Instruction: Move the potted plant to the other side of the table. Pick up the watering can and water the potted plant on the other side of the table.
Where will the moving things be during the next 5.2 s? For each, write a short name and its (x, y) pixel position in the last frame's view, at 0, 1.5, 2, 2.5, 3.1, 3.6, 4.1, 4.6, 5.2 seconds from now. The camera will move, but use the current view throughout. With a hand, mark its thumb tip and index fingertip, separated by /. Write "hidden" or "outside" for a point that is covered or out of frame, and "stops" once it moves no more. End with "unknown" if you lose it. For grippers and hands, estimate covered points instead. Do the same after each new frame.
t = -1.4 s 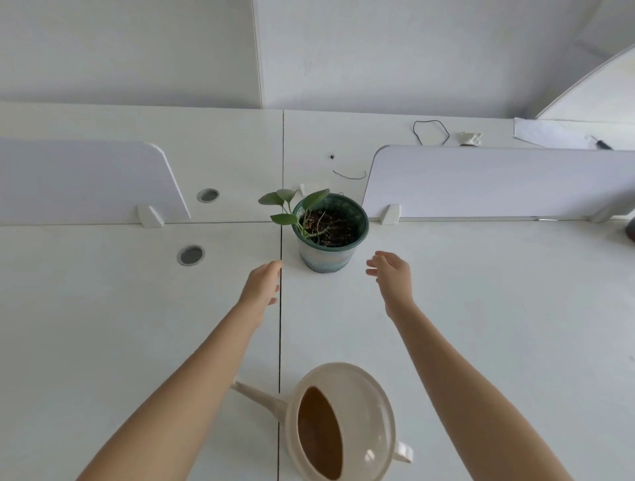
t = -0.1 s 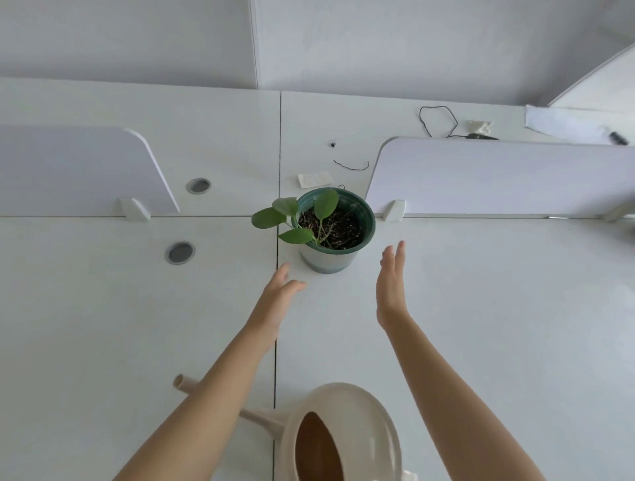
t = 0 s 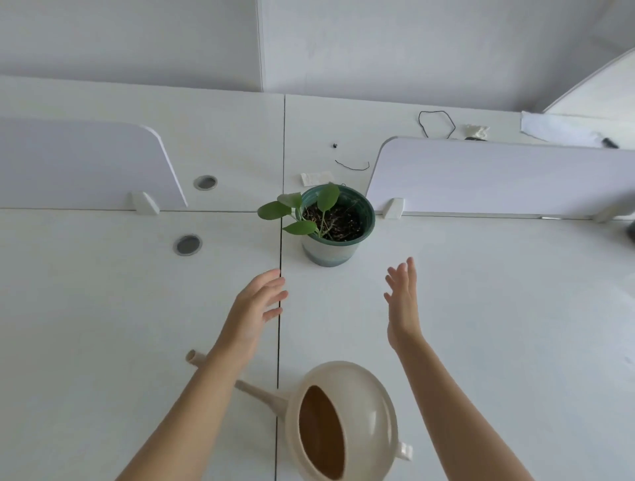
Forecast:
cream watering can: (340, 423) (318, 454) outside outside outside outside outside outside outside
left hand: (283, 285)/(288, 268) outside/(165, 472) unknown
right hand: (401, 263)/(408, 254) (360, 452)/(371, 463) outside unknown

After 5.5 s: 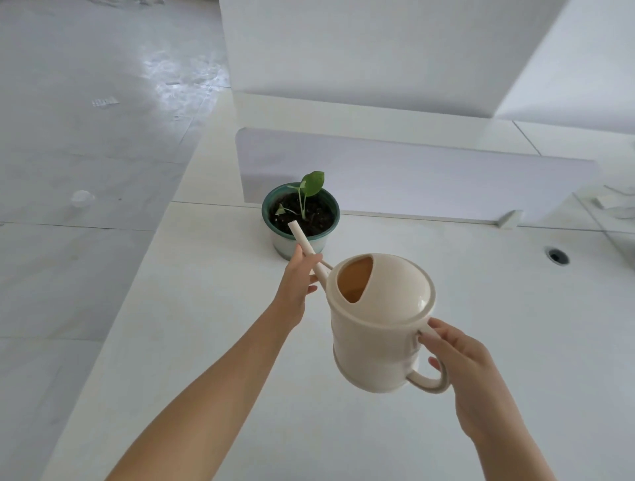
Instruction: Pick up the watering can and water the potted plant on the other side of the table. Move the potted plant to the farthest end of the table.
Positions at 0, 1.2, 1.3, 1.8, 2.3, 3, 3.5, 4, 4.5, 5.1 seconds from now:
cream watering can: (380, 320) (370, 299) (367, 307) (348, 368) (304, 391) (298, 395) stops
left hand: (322, 254)/(309, 236) (312, 227)/(304, 224) (306, 233)/(299, 227) (265, 307)/(264, 293) (199, 362)/(198, 342) (247, 239)/(238, 225) (267, 198)/(271, 201) (268, 197)/(281, 199) (270, 211)/(251, 203) (184, 367)/(206, 364)
right hand: (418, 330)/(409, 341) (395, 308)/(386, 320) (393, 321)/(384, 333) (381, 398)/(400, 418) (356, 421)/(351, 417) (336, 264)/(339, 244) (333, 217)/(329, 206) (334, 211)/(331, 208) (333, 200)/(338, 206) (356, 342)/(347, 347)

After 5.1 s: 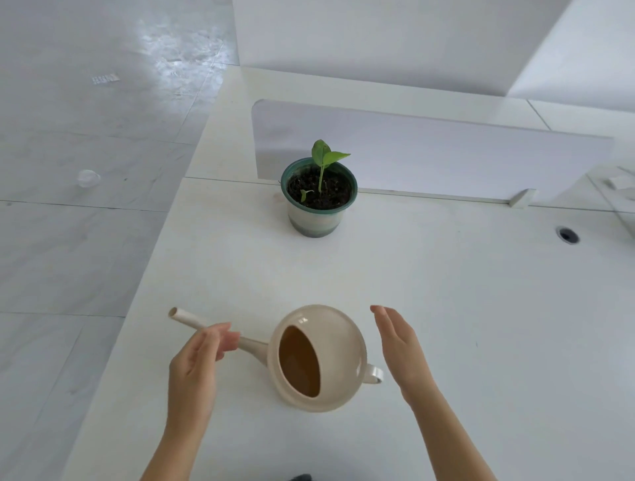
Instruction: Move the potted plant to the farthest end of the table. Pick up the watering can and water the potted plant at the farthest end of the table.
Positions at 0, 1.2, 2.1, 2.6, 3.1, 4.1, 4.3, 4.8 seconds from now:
cream watering can: (316, 357) (314, 364) outside hidden hidden hidden hidden hidden
left hand: (214, 328)/(235, 325) (211, 330)/(220, 325) outside unknown
right hand: (376, 308)/(366, 314) (354, 383)/(361, 380) unknown

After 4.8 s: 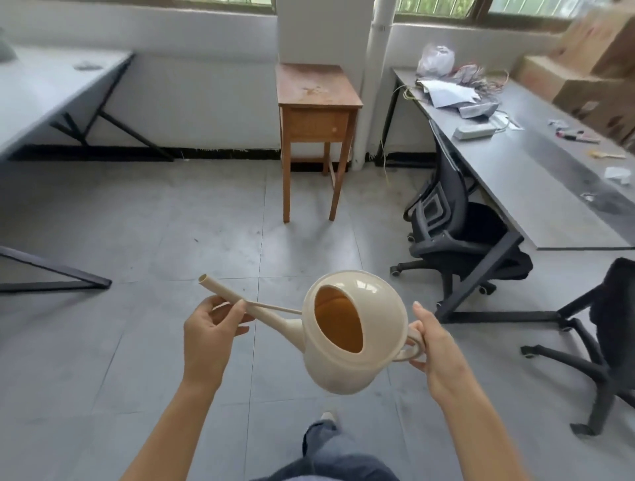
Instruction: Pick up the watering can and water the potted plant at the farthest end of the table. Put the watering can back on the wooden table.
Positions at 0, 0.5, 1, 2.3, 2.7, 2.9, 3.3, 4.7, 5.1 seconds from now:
cream watering can: (352, 330) (364, 217) (362, 144) (337, 84) (333, 79) (329, 68) (319, 64) stops
left hand: (242, 297)/(240, 294) (292, 182)/(291, 178) (306, 109)/(305, 104) (298, 60)/(298, 56) (298, 56)/(298, 54) (296, 45)/(297, 43) (291, 45)/(293, 41) (280, 91)/(281, 89) (258, 115)/(259, 115)
right hand: (410, 301)/(416, 335) (405, 180)/(407, 196) (389, 113)/(390, 122) (350, 60)/(347, 59) (345, 53)/(341, 57) (342, 43)/(338, 49) (330, 41)/(329, 53) (304, 91)/(302, 91) (288, 104)/(284, 103)

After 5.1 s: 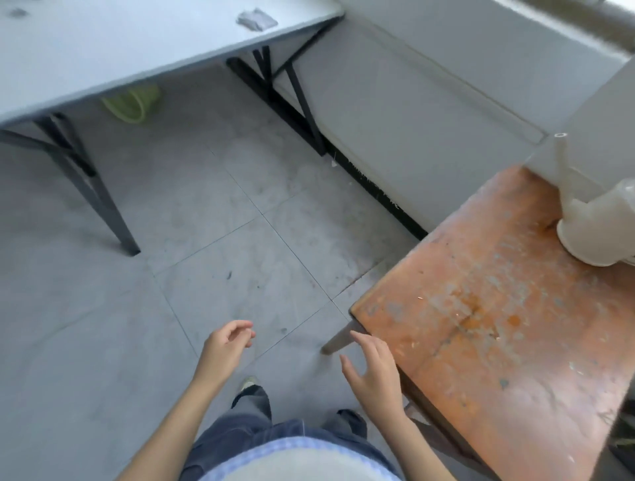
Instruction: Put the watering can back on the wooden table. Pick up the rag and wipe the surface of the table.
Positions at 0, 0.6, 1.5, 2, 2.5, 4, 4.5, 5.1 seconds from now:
gray rag: (257, 20) (257, 20) (257, 20) (257, 20) (257, 20) outside outside outside
left hand: (248, 329)/(255, 326) (151, 274)/(156, 275) (211, 120)/(215, 119) (225, 48)/(230, 47) (226, 12)/(230, 4) (208, 22)/(193, 26) (203, 18)/(191, 26) (208, 25)/(193, 27)
right hand: (342, 353)/(347, 333) (258, 289)/(271, 276) (277, 130)/(285, 129) (273, 68)/(280, 69) (257, 17)/(256, 15) outside outside outside

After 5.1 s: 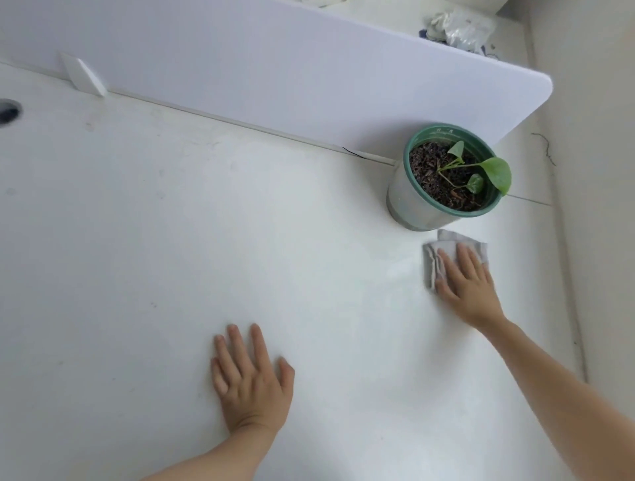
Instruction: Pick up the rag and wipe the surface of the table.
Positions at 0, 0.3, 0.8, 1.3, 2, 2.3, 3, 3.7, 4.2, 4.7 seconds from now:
gray rag: (455, 257) (428, 263) (452, 349) (410, 428) outside outside outside outside outside outside
left hand: (273, 358)/(246, 330) (273, 357)/(247, 330) (282, 363)/(259, 339) (279, 357)/(252, 324) outside outside outside outside outside outside
right hand: (435, 274)/(444, 245) (398, 266)/(415, 246) (422, 364)/(433, 344) (426, 451)/(409, 431) outside outside outside outside outside outside

